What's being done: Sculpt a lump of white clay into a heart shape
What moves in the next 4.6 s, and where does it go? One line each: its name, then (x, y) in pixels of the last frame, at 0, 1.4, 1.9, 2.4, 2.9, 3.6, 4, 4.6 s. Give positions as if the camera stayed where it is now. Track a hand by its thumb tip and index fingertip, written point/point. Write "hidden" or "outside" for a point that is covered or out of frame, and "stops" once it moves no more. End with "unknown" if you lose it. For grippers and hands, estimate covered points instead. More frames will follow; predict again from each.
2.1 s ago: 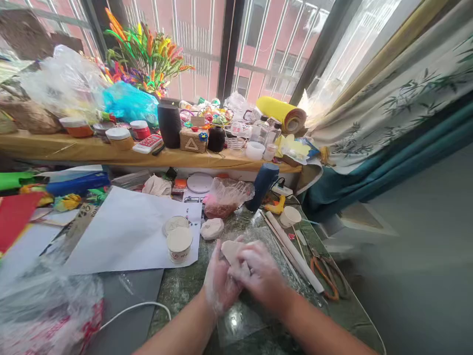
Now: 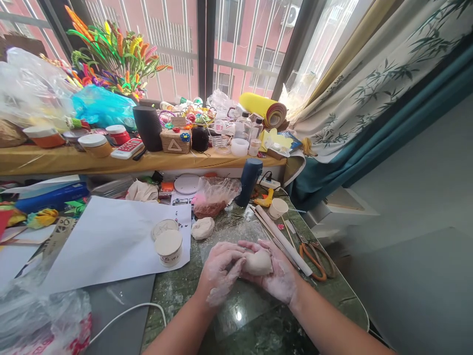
lump of white clay: (258, 262) (271, 268) (264, 265) (261, 261) hidden hidden hidden hidden
left hand: (245, 260)/(249, 262) (196, 208)/(193, 211) (248, 242)/(246, 233) (258, 256)/(250, 236) (248, 252)/(247, 246) (226, 238)/(229, 261) (245, 274)/(255, 267) (213, 234)/(229, 239)
right hand: (257, 240)/(242, 242) (265, 247)/(264, 254) (265, 240)/(253, 248) (255, 240)/(251, 248) (257, 237)/(267, 253) (242, 244)/(238, 259) (244, 250)/(238, 253) (250, 232)/(259, 248)

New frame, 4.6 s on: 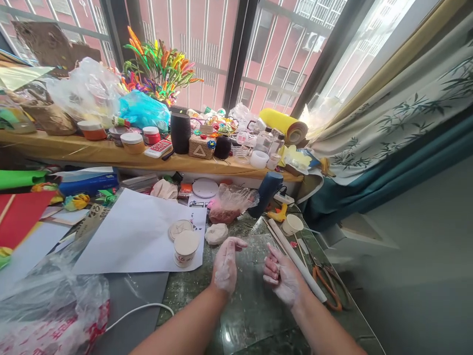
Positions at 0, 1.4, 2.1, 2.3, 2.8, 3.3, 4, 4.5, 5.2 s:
lump of white clay: hidden (253, 269) (244, 276) (256, 273) (251, 274) (253, 276) (282, 264) (259, 261) (262, 255)
left hand: (232, 240)/(244, 247) (231, 233)/(237, 244) (232, 234)/(237, 245) (230, 233)/(236, 243) (238, 235)/(239, 248) (239, 235)/(239, 247) (238, 235)/(240, 244) (265, 273)/(267, 252) (263, 267)/(261, 242)
right hand: (266, 243)/(274, 262) (250, 243)/(260, 268) (237, 258)/(249, 280) (263, 243)/(264, 264) (242, 279)/(245, 257) (249, 283)/(244, 267) (288, 244)/(277, 246) (264, 240)/(253, 239) (268, 243)/(260, 237)

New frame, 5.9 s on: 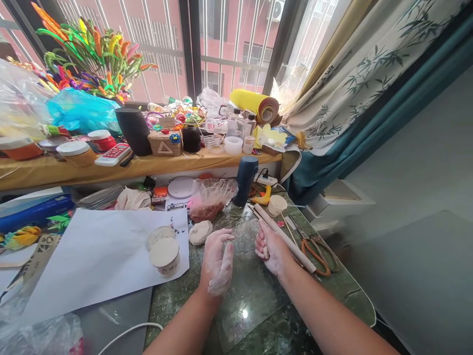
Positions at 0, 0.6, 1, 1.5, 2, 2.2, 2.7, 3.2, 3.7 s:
lump of white clay: (265, 249) (247, 249) (234, 249) (218, 248) (234, 248) (241, 248) (259, 249) (238, 244) hidden
left hand: (228, 245)/(234, 241) (219, 230)/(223, 251) (211, 227)/(216, 252) (210, 228)/(216, 248) (221, 241)/(225, 265) (258, 278)/(259, 263) (234, 247)/(237, 240) (248, 252)/(242, 236) (235, 237)/(224, 248)
right hand: (257, 220)/(261, 238) (267, 232)/(257, 230) (257, 259)/(251, 241) (233, 287)/(231, 248) (236, 264)/(228, 250) (242, 235)/(232, 251) (253, 221)/(255, 235) unknown

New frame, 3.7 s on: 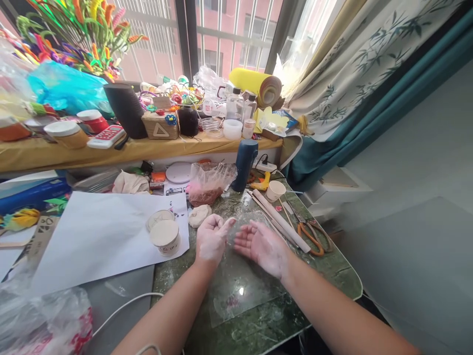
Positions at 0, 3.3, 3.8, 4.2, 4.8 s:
lump of white clay: hidden (243, 235) (243, 249) (243, 245) (242, 240)
left hand: (233, 219)/(222, 229) (222, 211)/(227, 220) stops
right hand: (249, 221)/(244, 227) (260, 244)/(259, 220) (242, 252)/(233, 241) unknown

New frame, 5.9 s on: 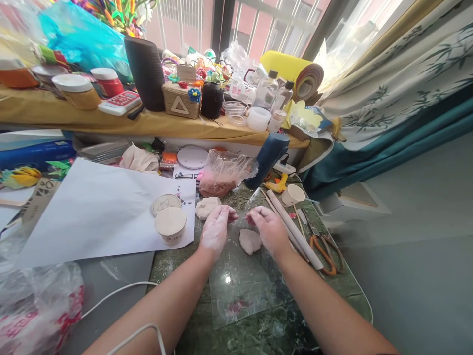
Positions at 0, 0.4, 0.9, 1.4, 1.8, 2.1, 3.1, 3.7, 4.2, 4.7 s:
lump of white clay: (250, 242) (247, 241) (247, 251) (248, 276) (253, 278) (259, 302) (284, 301) (247, 227) (229, 221) (228, 220)
left hand: (229, 206)/(233, 214) (238, 210)/(239, 220) (241, 211)/(241, 221) (238, 211)/(240, 221) (236, 211)/(238, 221) (236, 211)/(239, 220) (235, 210)/(237, 219) (230, 205)/(248, 209) (215, 202)/(231, 203) (215, 203)/(231, 205)
right hand: (248, 216)/(248, 219) (239, 250)/(242, 229) (241, 261)/(239, 245) (243, 289)/(237, 277) (245, 294)/(242, 258) (249, 314)/(243, 289) (271, 297)/(269, 298) (250, 229)/(252, 203) (280, 196)/(285, 201) (280, 200)/(287, 204)

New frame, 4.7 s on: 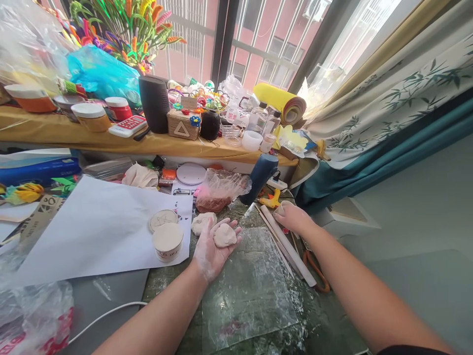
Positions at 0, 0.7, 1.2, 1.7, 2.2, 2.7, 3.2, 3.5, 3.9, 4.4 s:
right hand: (275, 215)/(281, 219) (241, 310)/(231, 280) (253, 301)/(248, 267) (277, 233)/(274, 226) (269, 212)/(278, 218) (275, 206)/(279, 217) (242, 276)/(243, 246) (236, 317)/(224, 275) (240, 302)/(234, 271) (262, 255)/(249, 266)

